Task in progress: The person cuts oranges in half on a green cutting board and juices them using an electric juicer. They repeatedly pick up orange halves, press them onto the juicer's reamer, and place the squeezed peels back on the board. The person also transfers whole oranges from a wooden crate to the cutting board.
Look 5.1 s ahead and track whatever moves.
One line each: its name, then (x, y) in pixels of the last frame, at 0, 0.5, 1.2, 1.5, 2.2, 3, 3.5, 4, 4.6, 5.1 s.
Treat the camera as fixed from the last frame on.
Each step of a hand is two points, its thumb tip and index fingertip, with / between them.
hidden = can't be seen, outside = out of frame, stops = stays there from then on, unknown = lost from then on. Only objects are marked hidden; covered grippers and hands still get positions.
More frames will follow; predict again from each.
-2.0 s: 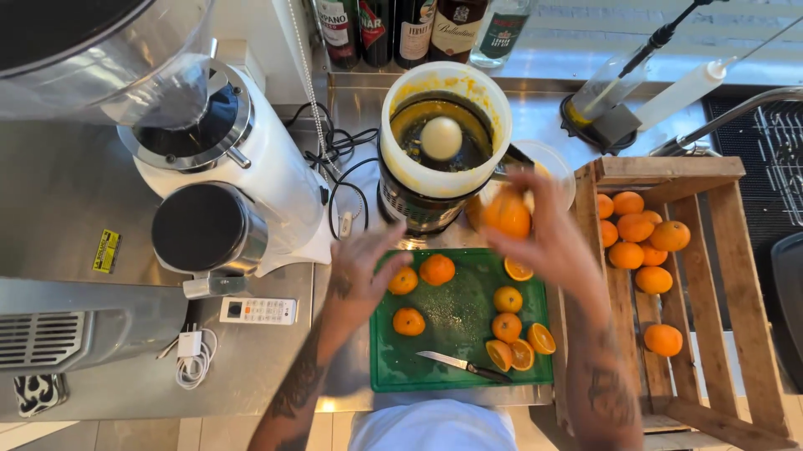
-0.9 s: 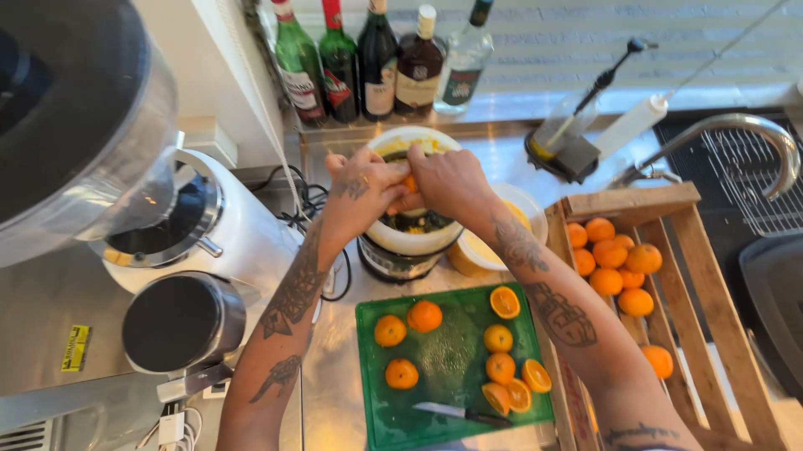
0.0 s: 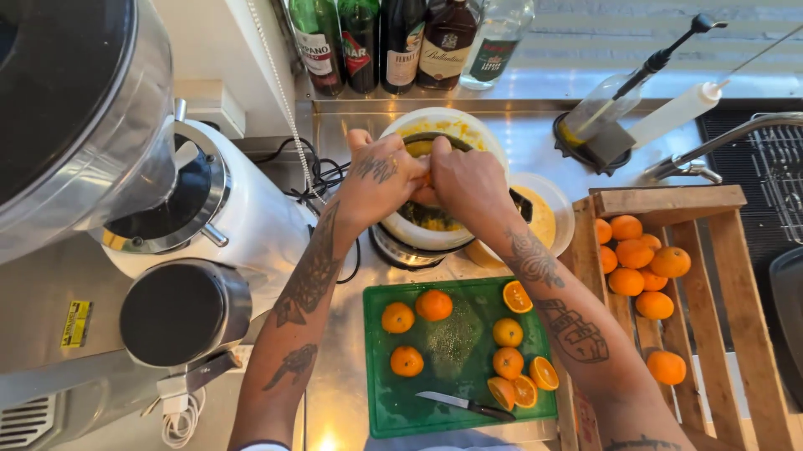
orange half: (424, 179) (432, 249) (435, 308) stops
orange half: (517, 297) (518, 298) (519, 299) (529, 316) (471, 184) (433, 181) (422, 180) (442, 251) (409, 368) (409, 368)
orange half: (507, 332) (507, 332) (507, 332) (507, 332) (507, 332) (507, 332) (507, 332) (507, 332) (524, 308) (553, 267)
left hand: (417, 177)/(414, 186) (410, 277)/(412, 239) (398, 401)/(389, 371) (387, 379)/(379, 350) (419, 210)/(428, 180) (428, 185)/(418, 186) (416, 180)/(409, 195) (420, 265)/(431, 238) (376, 397)/(375, 367) (393, 313)/(389, 275)
right hand: (426, 182)/(445, 164) (443, 269)/(461, 237) (499, 312)/(540, 289) (512, 331)/(533, 303) (437, 218)/(475, 165) (429, 193)/(449, 165) (426, 178)/(440, 166) (425, 263)/(468, 226) (478, 338)/(517, 329) (525, 269)/(570, 245)

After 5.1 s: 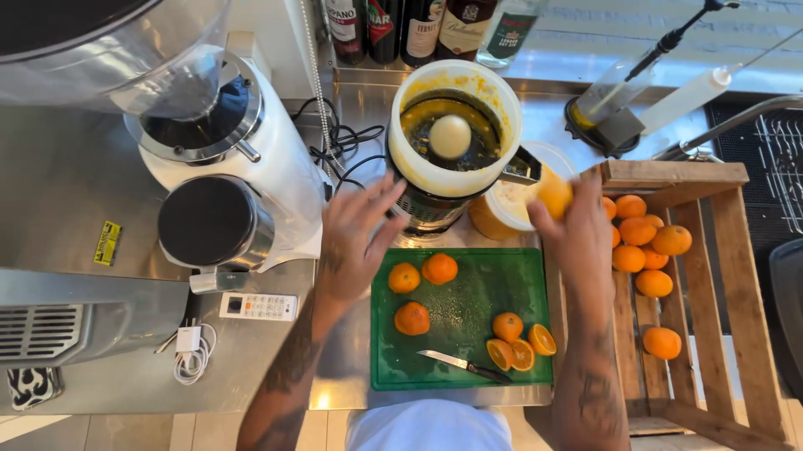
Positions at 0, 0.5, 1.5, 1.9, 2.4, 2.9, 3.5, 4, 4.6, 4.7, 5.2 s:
orange half: (553, 197) (444, 120) (443, 121) (444, 112) (444, 298) stops
orange half: (507, 326) (507, 326) (507, 326) (507, 326) (507, 326) (503, 306) (443, 124) (447, 123) (447, 126) (445, 126) (482, 271)
left hand: (405, 216)/(404, 180) (444, 126)/(440, 125) (443, 125)/(429, 122) (446, 107)/(434, 119) (410, 241)/(409, 207) (412, 243)/(412, 211) (440, 116)/(446, 112) (447, 116)/(438, 118) (447, 119)/(439, 127) (445, 118)/(430, 130) (412, 250)/(411, 216)
right hand: (527, 203)/(571, 185) (441, 135)/(463, 108) (447, 127)/(460, 110) (439, 121)/(467, 106) (441, 310)/(458, 291) (486, 315)/(521, 308) (445, 136)/(463, 107) (441, 132)/(464, 112) (436, 135)/(463, 117) (435, 131)/(462, 114) (467, 275)/(502, 275)

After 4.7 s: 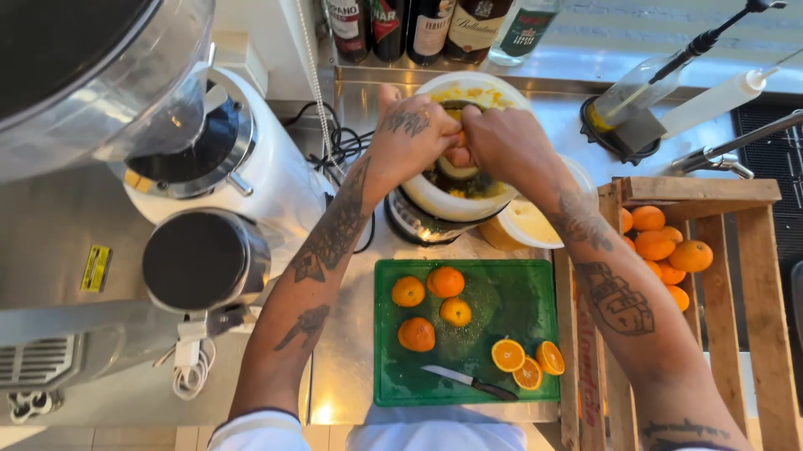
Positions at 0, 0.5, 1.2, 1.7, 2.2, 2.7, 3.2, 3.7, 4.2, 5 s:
orange half: (459, 139) (495, 290) (456, 312) (456, 312) (456, 312) (456, 312) (456, 312) (456, 312) hidden hidden
orange half: (507, 355) (507, 355) (504, 337) (508, 163) (461, 148) (453, 138) (454, 139) (466, 142) (452, 312) (454, 313)
orange half: (550, 357) (550, 357) (550, 357) (550, 357) (550, 357) (550, 357) (550, 357) (550, 357) (550, 357) (557, 298)
left hand: (460, 134)/(444, 147) (424, 284)/(423, 249) (422, 322)/(424, 291) (444, 208)/(437, 157) (457, 140)/(447, 152) (452, 139)/(432, 149) (451, 135)/(440, 148) (456, 159)/(460, 120) (393, 323)/(392, 296) (421, 319)/(426, 288)
right hand: (449, 147)/(479, 127) (479, 299)/(516, 296) (489, 347)/(516, 333) (473, 188)/(511, 134) (445, 187)/(475, 124) (442, 165)/(470, 122) (449, 159)/(476, 125) (451, 166)/(487, 126) (442, 330)/(473, 312) (538, 323)/(573, 293)

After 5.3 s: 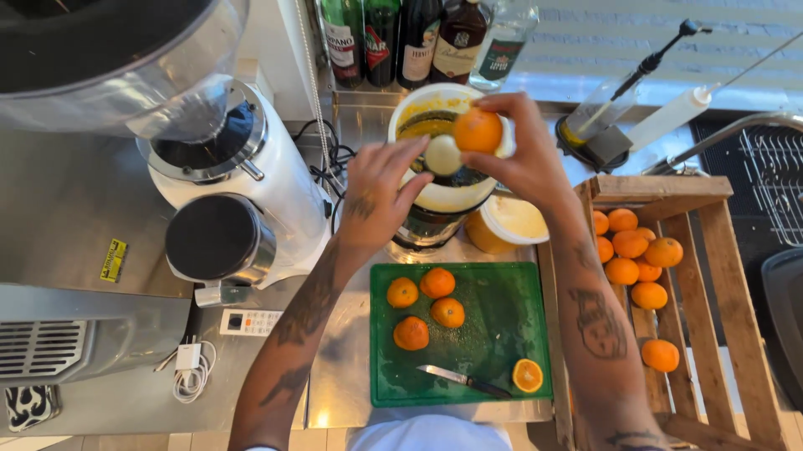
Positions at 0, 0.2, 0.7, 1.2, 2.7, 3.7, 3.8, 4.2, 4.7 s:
orange half: (478, 132) (445, 130) (435, 132) (443, 133) (429, 136) (445, 308) stops
orange half: (527, 375) (527, 375) (527, 375) (527, 375) (527, 375) (527, 375) (527, 375) (522, 364) (495, 248)
left hand: (432, 176)/(427, 136) (440, 141)/(438, 110) (434, 138)/(441, 126) (440, 127)/(426, 137) (422, 137)/(420, 145) (404, 313)/(394, 275) (398, 319)/(387, 281) (402, 320)/(395, 284) (416, 294)/(415, 260)
right hand: (464, 160)/(484, 105) (435, 158)/(452, 114) (421, 161)/(453, 120) (433, 154)/(455, 121) (439, 131)/(442, 126) (430, 323)/(462, 289) (449, 338)/(475, 296) (514, 381)/(529, 359) (491, 272)/(508, 244)

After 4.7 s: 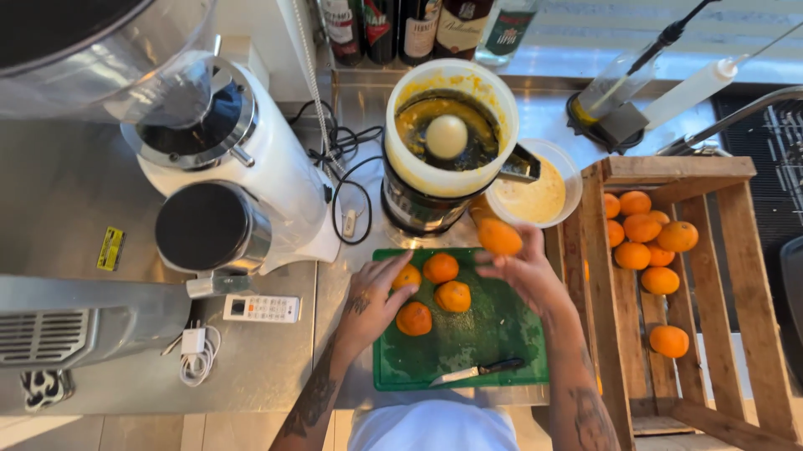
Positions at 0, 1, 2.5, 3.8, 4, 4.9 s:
orange half: (499, 237) hidden (443, 106) (434, 121) (440, 117) (451, 299)
left hand: (416, 285)/(415, 250) (356, 265)/(359, 243) (441, 134)/(453, 75) (428, 123)/(433, 123) (442, 109)/(435, 116) (426, 337)/(430, 319)
right hand: (495, 261)/(514, 232) (443, 274)/(450, 260) (428, 127)/(463, 100) (425, 128)/(455, 113) (440, 119)/(461, 113) (441, 312)/(455, 282)

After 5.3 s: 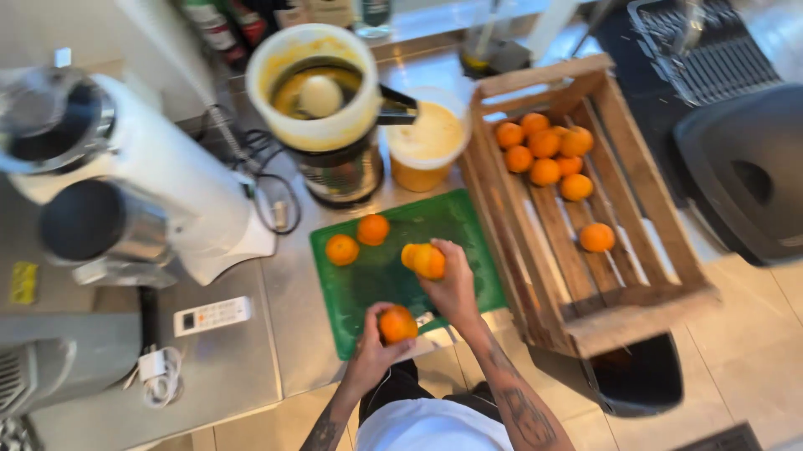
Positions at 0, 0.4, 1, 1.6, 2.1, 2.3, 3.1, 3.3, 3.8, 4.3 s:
orange half: (373, 229) (373, 229) (373, 229) (361, 232) (722, 312) outside hidden hidden hidden hidden
orange half: (398, 324) (675, 407) hidden hidden hidden hidden hidden hidden hidden hidden
orange half: (425, 261) outside hidden hidden hidden hidden hidden hidden hidden hidden
squeezed orange peel: (341, 249) (341, 249) (341, 249) (344, 244) (559, 366) (690, 408) hidden hidden hidden hidden
whole orange: hidden (501, 199) (501, 199) (501, 199) (501, 199) (501, 199) (500, 199) (512, 200) (546, 203) (538, 148)
whole orange: hidden (533, 298) (533, 298) (533, 298) (533, 298) (533, 298) (532, 296) (518, 313) (538, 251) (557, 217)
left hand: (412, 342)/(392, 310) (681, 436)/(677, 383) (522, 422)/(520, 409) (352, 258)/(340, 225) (576, 406)/(590, 355) (719, 431)/(721, 386) (507, 197)/(504, 182) (513, 200)/(510, 189) (541, 208)/(554, 208) (554, 171)/(552, 130)
right hand: (422, 275)/(434, 242) outside (577, 426)/(568, 398) (366, 240)/(354, 219) (690, 300)/(757, 294) outside (539, 278)/(531, 262) (513, 309)/(511, 301) (556, 271)/(526, 237) (578, 226)/(549, 186)

